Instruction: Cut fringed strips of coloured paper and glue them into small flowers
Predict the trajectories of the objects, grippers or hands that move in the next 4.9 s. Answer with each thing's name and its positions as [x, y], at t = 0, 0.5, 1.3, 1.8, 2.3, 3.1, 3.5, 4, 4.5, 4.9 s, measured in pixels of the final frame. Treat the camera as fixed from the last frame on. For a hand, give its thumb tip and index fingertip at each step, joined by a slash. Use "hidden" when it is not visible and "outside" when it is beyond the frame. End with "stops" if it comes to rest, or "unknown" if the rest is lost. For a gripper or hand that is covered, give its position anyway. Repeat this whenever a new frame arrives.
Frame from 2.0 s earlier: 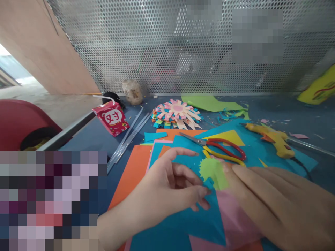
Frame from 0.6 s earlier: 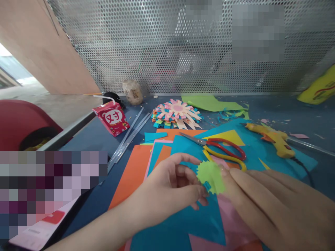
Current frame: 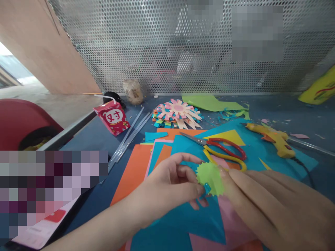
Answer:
green serrated paper disc with blue centre: [210, 178] [207, 165] [207, 180] [207, 177] [211, 170] stops
left hand: [207, 191]/[203, 166] [184, 150]/[187, 151] [191, 167]/[196, 146] [196, 162]/[193, 148] [210, 173]/[197, 153] [208, 174]/[197, 156] [208, 174]/[196, 157] [208, 172]/[194, 158] [208, 170]/[193, 157] [205, 162]/[192, 155]
right hand: [241, 199]/[217, 181] [218, 169]/[219, 179] [208, 180]/[224, 190] [212, 175]/[221, 189] [247, 188]/[217, 174] [247, 196]/[216, 179] [245, 196]/[215, 177] [241, 200]/[217, 178] [239, 194]/[217, 179] [236, 191]/[216, 177]

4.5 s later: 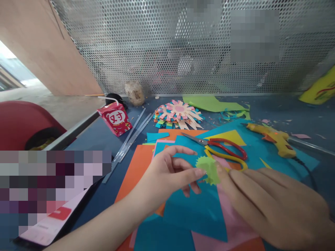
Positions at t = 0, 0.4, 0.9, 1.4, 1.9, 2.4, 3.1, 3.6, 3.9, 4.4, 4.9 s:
green serrated paper disc with blue centre: [208, 169] [209, 168] [209, 167] [209, 169] [209, 175] [211, 185] [209, 176] [206, 181] [206, 180] [211, 152] [208, 154]
left hand: [209, 169]/[194, 156] [207, 162]/[193, 155] [206, 170]/[195, 154] [198, 155]/[192, 152] [197, 163]/[191, 143] [201, 167]/[199, 153] [199, 162]/[195, 160] [201, 184]/[197, 162] [201, 185]/[196, 162] [176, 144]/[177, 143] [193, 173]/[189, 148]
right hand: [240, 192]/[218, 178] [236, 189]/[217, 176] [236, 188]/[216, 172] [232, 179]/[215, 175] [209, 173]/[220, 184] [210, 181]/[224, 191] [241, 198]/[216, 183] [246, 207]/[219, 192] [243, 206]/[215, 191] [216, 157]/[220, 162] [217, 156]/[217, 158]

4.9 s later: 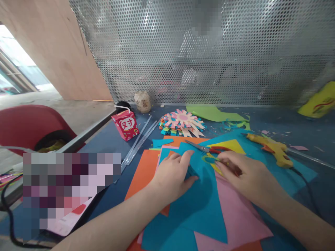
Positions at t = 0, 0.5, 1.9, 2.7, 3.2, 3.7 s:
green serrated paper disc with blue centre: [211, 160] [211, 162] [198, 185] stops
yellow hot glue gun: [273, 148] [273, 148] [278, 135] [275, 130] [251, 136] hidden
left hand: [197, 178]/[193, 153] [182, 165]/[188, 151] [189, 151]/[185, 152] [193, 151]/[186, 152] [190, 150]/[184, 155] [189, 152]/[183, 157]
right hand: [219, 162]/[219, 164] [217, 163]/[218, 166] [282, 136]/[270, 140] [264, 134]/[259, 131] [236, 148]/[231, 147] unknown

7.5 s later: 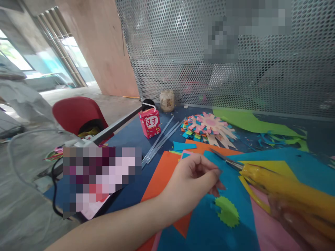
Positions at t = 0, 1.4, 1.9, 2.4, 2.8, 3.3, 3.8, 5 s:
green serrated paper disc with blue centre: [227, 211] [227, 211] [227, 211] [227, 211] [227, 211] [226, 208] [227, 196] [278, 193]
small blue paper strip: [220, 172] [221, 168] [222, 167] [224, 174] [223, 171] [223, 172] [219, 166] [227, 173]
left hand: [221, 171]/[216, 173] [222, 168]/[219, 168] [221, 167]/[219, 168] [223, 173]/[224, 172] [222, 169]/[221, 170] [222, 170]/[220, 170] [222, 166]/[217, 166] [226, 169]/[221, 175]

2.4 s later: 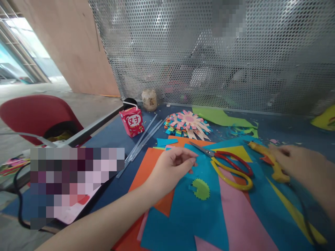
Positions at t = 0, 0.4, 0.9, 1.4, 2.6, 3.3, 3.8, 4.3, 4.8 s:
green serrated paper disc with blue centre: [200, 189] [200, 189] [200, 187] [202, 179] [231, 167] [228, 178] [228, 178] [231, 177] [223, 184]
small blue paper strip: [197, 160] [196, 158] [196, 159] [193, 155] [199, 158] [204, 164] [207, 167] [206, 164] [202, 161]
left hand: [196, 160]/[197, 159] [195, 156]/[194, 157] [195, 157]/[194, 158] [195, 154]/[192, 154] [198, 156]/[194, 162] [204, 167]/[201, 165] [205, 169]/[202, 163] [202, 165]/[202, 164] [200, 162]/[203, 161]

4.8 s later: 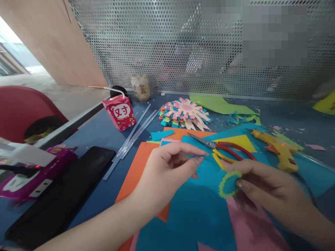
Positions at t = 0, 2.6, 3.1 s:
green serrated paper disc with blue centre: [230, 184] [237, 184] [219, 195]
small blue paper strip: [205, 158] [238, 181] [223, 171]
left hand: [202, 159]/[206, 158] [216, 201]/[225, 172] [221, 168]/[209, 145]
right hand: [230, 177]/[228, 180] [233, 184]/[236, 194] [223, 189]/[234, 199]

